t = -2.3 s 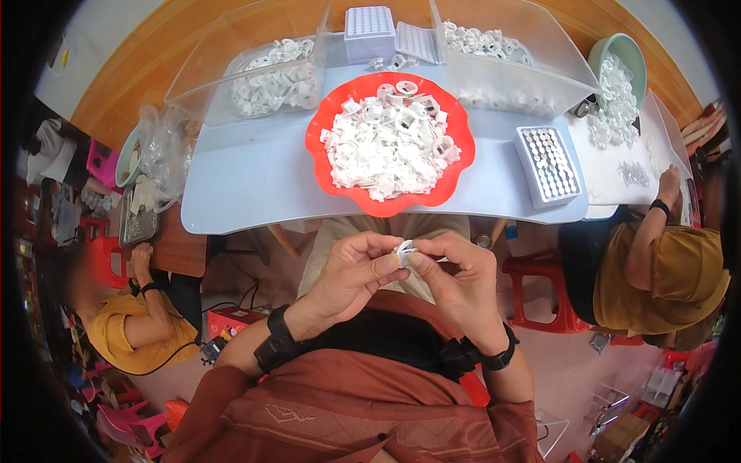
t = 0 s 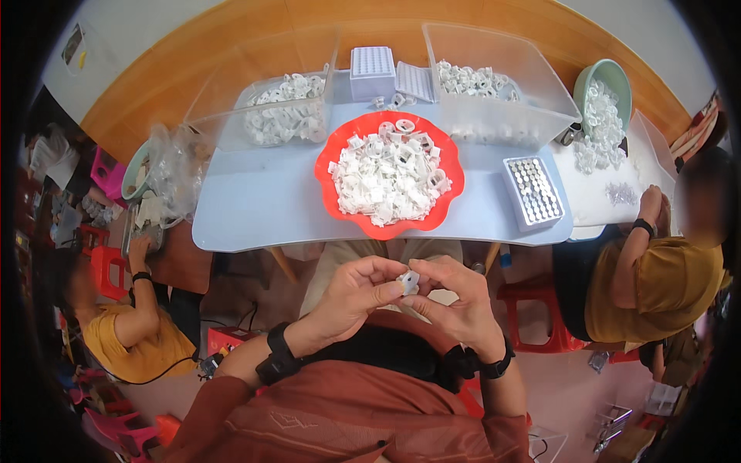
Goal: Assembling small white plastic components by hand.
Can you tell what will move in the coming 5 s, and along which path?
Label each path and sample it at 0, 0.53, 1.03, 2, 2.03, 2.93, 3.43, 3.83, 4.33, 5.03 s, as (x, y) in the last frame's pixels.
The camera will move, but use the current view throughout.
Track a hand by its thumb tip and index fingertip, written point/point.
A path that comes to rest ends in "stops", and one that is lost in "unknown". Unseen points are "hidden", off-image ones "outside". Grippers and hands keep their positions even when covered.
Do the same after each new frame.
small white plastic housing: (409, 282) (404, 282) (372, 244) (350, 214) (348, 211) hidden hidden hidden hidden hidden
left hand: (398, 284)/(409, 269) (394, 284)/(404, 269) (367, 260)/(370, 235) (354, 235)/(350, 207) (350, 230)/(347, 201) (188, 307)/(151, 279) unknown
right hand: (409, 302)/(412, 263) (405, 298)/(408, 263) (463, 218)/(471, 197) (470, 192)/(473, 180) (469, 191)/(473, 179) (470, 187)/(470, 180) (472, 186)/(470, 184) (471, 190)/(472, 172) (468, 183)/(469, 166) (470, 191)/(472, 177)

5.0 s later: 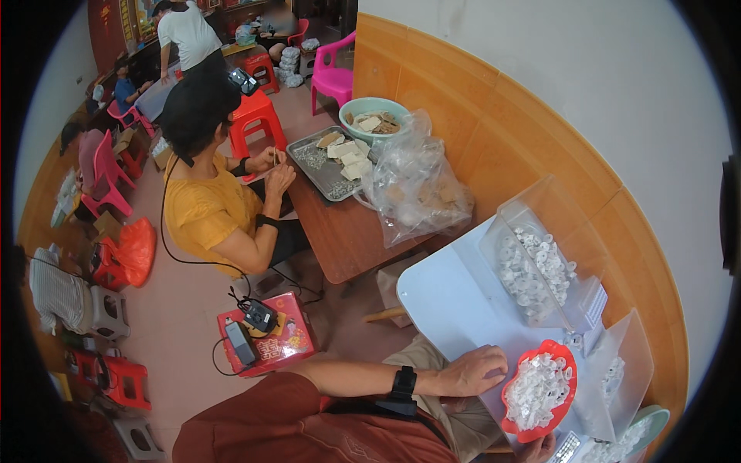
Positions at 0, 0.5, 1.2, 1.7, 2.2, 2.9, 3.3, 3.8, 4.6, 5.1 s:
right hand: (538, 424)/(546, 417) (534, 424)/(541, 417) (534, 413)/(541, 407) (537, 422)/(543, 415) (542, 427)/(542, 423) (540, 427)/(537, 425) (539, 427)/(537, 424) (539, 427)/(536, 425) (525, 454)/(523, 450) outside

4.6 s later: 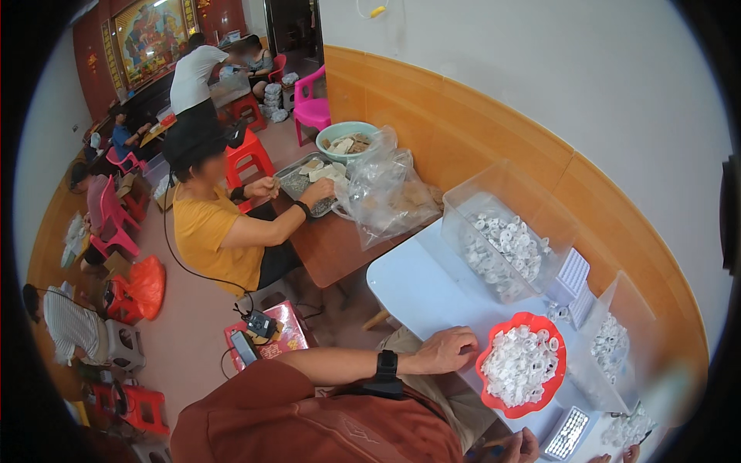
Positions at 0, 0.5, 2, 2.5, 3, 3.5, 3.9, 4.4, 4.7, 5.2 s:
round white plastic housing: hidden hidden hidden hidden hidden hidden hidden hidden (535, 366) (525, 378)
right hand: (522, 434)/(521, 430) outside outside/(483, 459) (473, 460)/(477, 456) (476, 452)/(479, 447) (501, 443)/(504, 439) (525, 423)/(533, 417) (537, 376)/(544, 365) (537, 370)/(542, 363) (527, 381)/(531, 377)

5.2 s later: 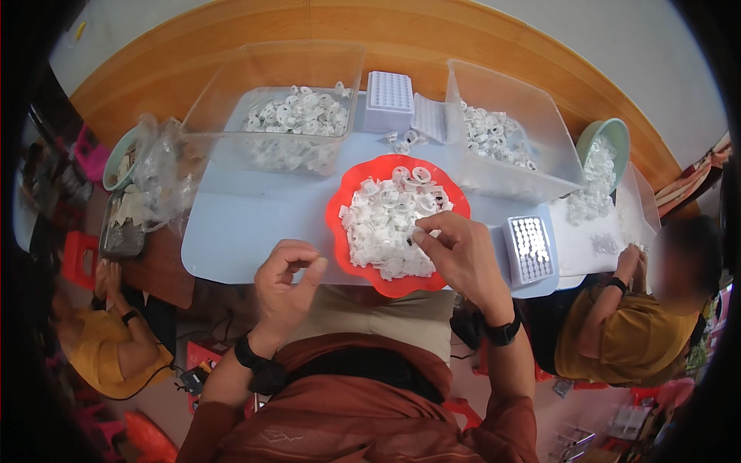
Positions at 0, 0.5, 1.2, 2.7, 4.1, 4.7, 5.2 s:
round white plastic housing: (416, 237) (389, 272) (387, 277) (400, 288) (416, 306) stops
silver button cell battery: hidden hidden hidden hidden hidden (536, 262) (468, 294)
left hand: (321, 264)/(316, 256) (376, 287)/(380, 260) (369, 280)/(381, 266) (385, 287)/(396, 276) (406, 307)/(412, 296) stops
right hand: (421, 238)/(423, 230) (396, 272)/(391, 257) (395, 297)/(392, 260) (400, 308)/(409, 277) (523, 255)/(521, 249) (529, 263)/(530, 256) (470, 304)/(474, 295)

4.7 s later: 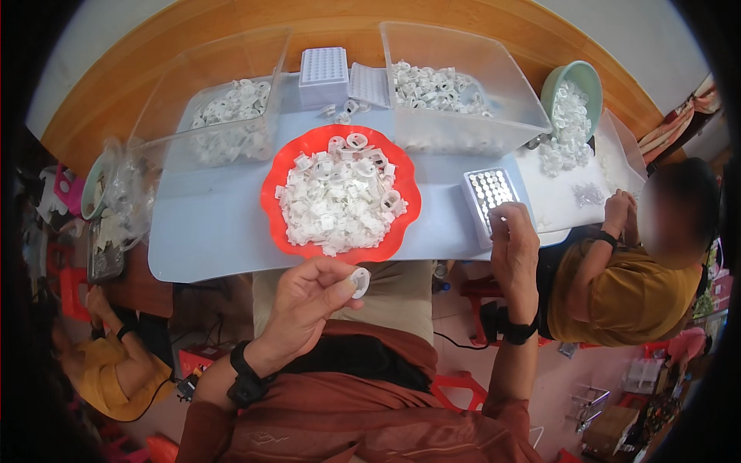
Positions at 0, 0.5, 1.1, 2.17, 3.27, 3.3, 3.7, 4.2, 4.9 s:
round white plastic housing: (359, 282) (361, 281) (357, 284) (371, 296) (381, 320) (381, 320) (381, 305) stops
silver button cell battery: (502, 219) (417, 261) (363, 279) (373, 292) hidden hidden hidden hidden hidden
silver button cell battery: hidden hidden hidden hidden (530, 226) (529, 226) (489, 245) (385, 301) (383, 302)
left hand: (348, 286)/(354, 273) (345, 282)/(353, 268) (342, 282)/(354, 270) (362, 301)/(370, 290) (370, 318)/(378, 309) (370, 318)/(378, 309) (370, 303)/(379, 294) (365, 302)/(376, 293) (366, 300)/(375, 290)
right hand: (495, 220)/(495, 212) (422, 273)/(423, 262) (375, 289)/(371, 281) (379, 297)/(384, 286) (518, 218)/(520, 213) (519, 218)/(521, 213) (493, 253)/(494, 244) (395, 310)/(394, 300) (392, 309)/(391, 304)

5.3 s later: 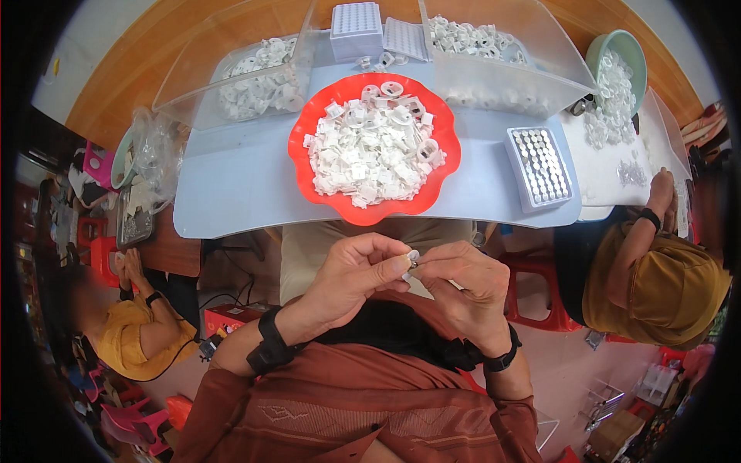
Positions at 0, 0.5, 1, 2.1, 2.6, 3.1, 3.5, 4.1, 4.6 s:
round white plastic housing: (410, 263) (412, 265) (413, 267) (402, 274) (395, 280) (394, 279) (393, 275) (400, 271) (407, 270)
left hand: (399, 261)/(408, 251) (404, 268)/(412, 259) (404, 274)/(413, 263) (391, 274)/(404, 265) (382, 277)/(396, 268) (382, 279)/(394, 269) (383, 275)/(394, 267) (390, 270)/(400, 265) (394, 264)/(412, 257)
right hand: (423, 276)/(423, 270) (421, 278)/(421, 270) (422, 281)/(420, 274) (405, 286)/(409, 262) (399, 288)/(405, 272) (399, 287)/(405, 274) (396, 287)/(399, 280) (402, 282)/(408, 277) (413, 277)/(417, 270)

